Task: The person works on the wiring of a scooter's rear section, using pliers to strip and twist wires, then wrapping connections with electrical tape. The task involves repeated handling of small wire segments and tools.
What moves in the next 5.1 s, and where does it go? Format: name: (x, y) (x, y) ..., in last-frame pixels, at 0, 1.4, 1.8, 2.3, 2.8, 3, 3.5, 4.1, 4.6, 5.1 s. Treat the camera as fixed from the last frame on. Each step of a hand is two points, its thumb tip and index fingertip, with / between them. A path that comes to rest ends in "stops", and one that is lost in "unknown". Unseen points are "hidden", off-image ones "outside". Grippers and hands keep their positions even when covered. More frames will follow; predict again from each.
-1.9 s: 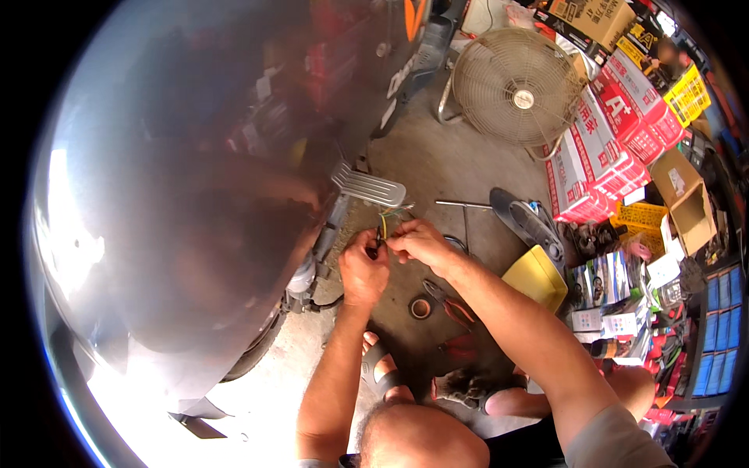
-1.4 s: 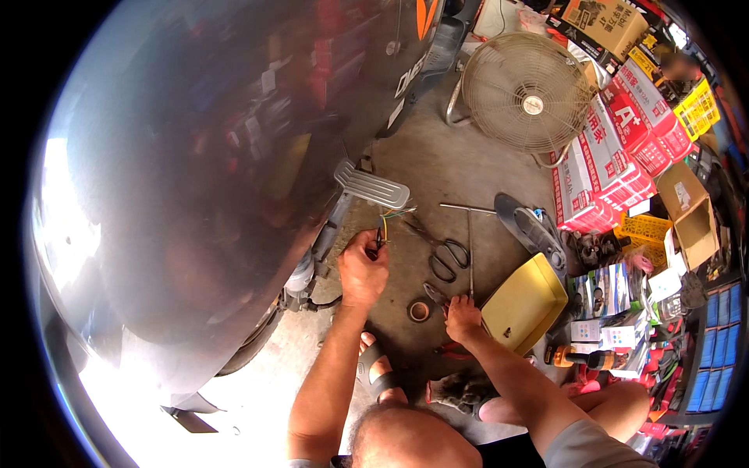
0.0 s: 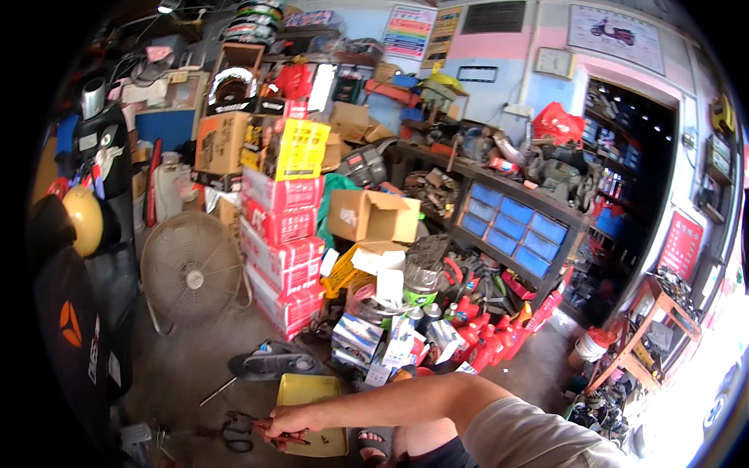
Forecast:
red-handled combination pliers: (274, 431) (180, 441) (181, 441) (188, 454) (198, 443) (191, 442) (182, 439) (190, 450) (206, 456) (195, 442)
left hand: outside/(170, 467) (180, 456)/(173, 450) stops
right hand: (267, 435)/(272, 440) (195, 431)/(186, 415) (198, 431)/(195, 417) (206, 452)/(217, 458) (218, 446)/(217, 443) (211, 436)/(201, 425) (199, 429)/(194, 418) (208, 454)/(221, 455) (219, 459)/(220, 460) (216, 435)/(201, 427)

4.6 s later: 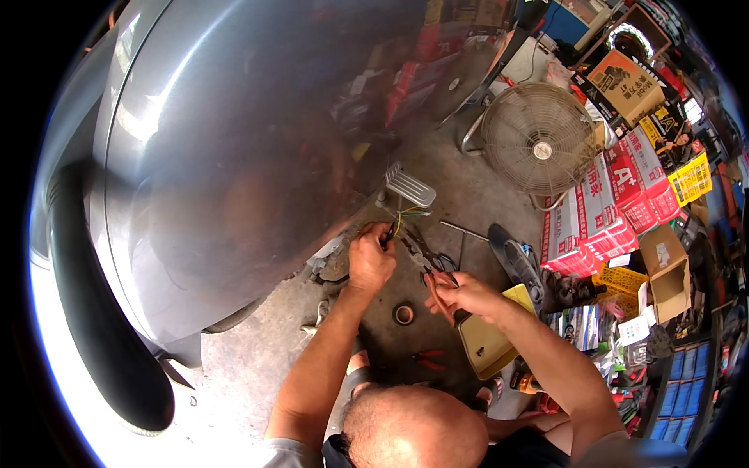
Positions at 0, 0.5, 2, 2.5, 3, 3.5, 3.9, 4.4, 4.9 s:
red-handled combination pliers: (429, 273) (436, 254) (409, 298) (396, 364) (410, 355) stops
left hand: (390, 239)/(388, 228) (391, 239)/(389, 229) (390, 224)/(381, 234) (381, 235)/(376, 236) (383, 239)/(380, 238) (387, 240)/(386, 240) stops
right hand: (435, 287)/(426, 285) (461, 271)/(454, 251) (407, 319)/(409, 314) (402, 374)/(405, 368) (407, 261)/(411, 260) (393, 242)/(395, 242) (394, 236)/(393, 240) (396, 236)/(388, 230) (396, 233)/(386, 234)

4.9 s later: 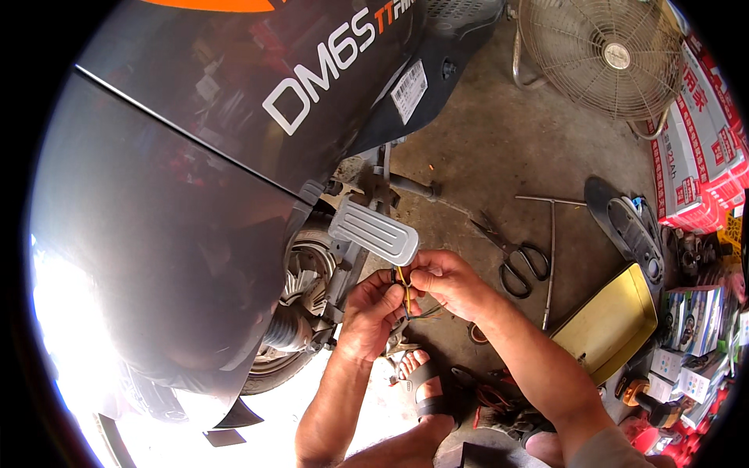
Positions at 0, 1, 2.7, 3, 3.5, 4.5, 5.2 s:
red-handled combination pliers: (480, 383) (480, 387) (438, 281) (437, 281) (434, 279) (436, 284) (445, 285)
right hand: (411, 275)/(400, 278) (483, 411)/(489, 389) (455, 284)/(433, 258) (451, 285)/(429, 260) (447, 282)/(429, 269) (442, 290)/(433, 280) (462, 296)/(453, 281)

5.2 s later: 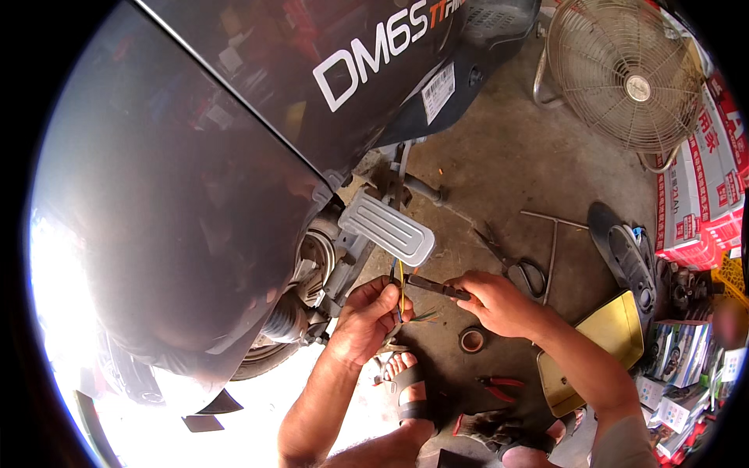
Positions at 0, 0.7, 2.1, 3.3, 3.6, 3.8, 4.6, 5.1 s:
red-handled combination pliers: (445, 290) (461, 295) (460, 299) (458, 306) (455, 307) (457, 309) (449, 311) (463, 324)
left hand: (390, 285)/(404, 289) (416, 298)/(411, 297) (420, 296)/(408, 297) (419, 299)/(409, 301) (417, 300)/(407, 303) (416, 301)/(407, 303) (416, 300)/(407, 303) (404, 299)/(408, 300)
right hand: (461, 304)/(453, 288) (485, 316)/(496, 314) (494, 325)/(493, 319) (468, 325)/(473, 319) (462, 326)/(466, 320) (463, 329)/(465, 321) (459, 329)/(459, 323) (466, 352)/(449, 344)

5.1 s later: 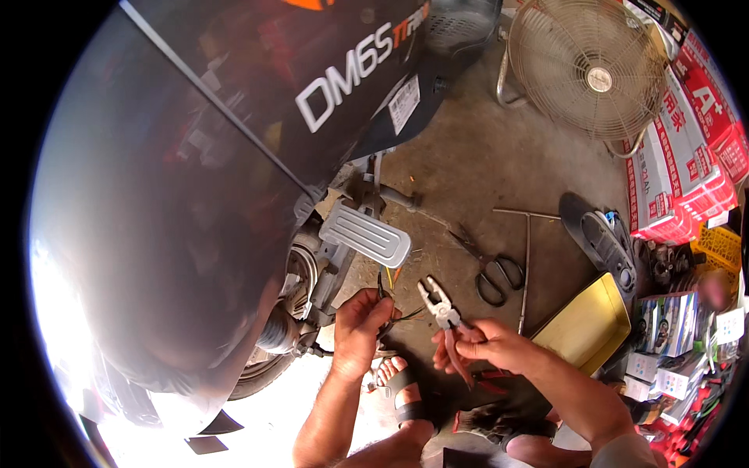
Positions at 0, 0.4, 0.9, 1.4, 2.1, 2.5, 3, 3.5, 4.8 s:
red-handled combination pliers: (448, 321) (421, 338) (409, 336) (405, 340) (434, 293) (424, 295) (429, 289) (435, 294) (439, 296)
right hand: (455, 347)/(437, 341) (427, 366)/(401, 366) (402, 363)/(381, 367) (404, 372)/(380, 367) (443, 309)/(434, 290) (428, 307)/(422, 292) (441, 301)/(439, 291) (455, 308)/(453, 294) (466, 314)/(472, 306)

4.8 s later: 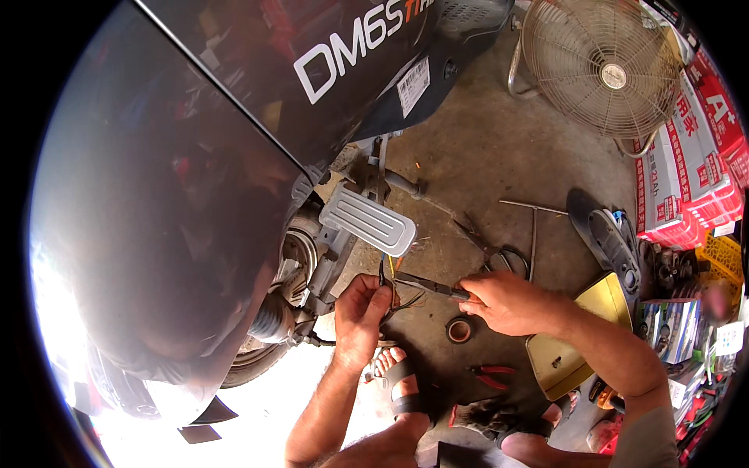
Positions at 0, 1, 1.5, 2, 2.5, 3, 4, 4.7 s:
red-handled combination pliers: (441, 288) (493, 308) (516, 329) (516, 329) (516, 329) (516, 329) (516, 329) hidden
black electrical tape roll: (459, 330) (459, 330) (459, 330) (459, 330) (459, 330) (459, 330) (459, 330) (459, 314)
scooter cable with colored wires: (385, 281) (385, 280) (387, 281) (386, 280) (386, 274) (384, 274) (383, 277) (387, 309)
left hand: (390, 290)/(389, 290) (393, 286)/(389, 288) (393, 286)/(391, 287) (393, 286)/(392, 287) (381, 281)/(387, 289) (379, 278)/(385, 285) (386, 284)/(382, 278) (394, 318)/(393, 301)
right hand: (467, 307)/(474, 300) (500, 319)/(506, 306) (408, 280)/(405, 275) (399, 276)/(399, 273) (393, 277)/(398, 278) (399, 275)/(402, 279) (455, 307)/(455, 306) (470, 336)/(471, 323)

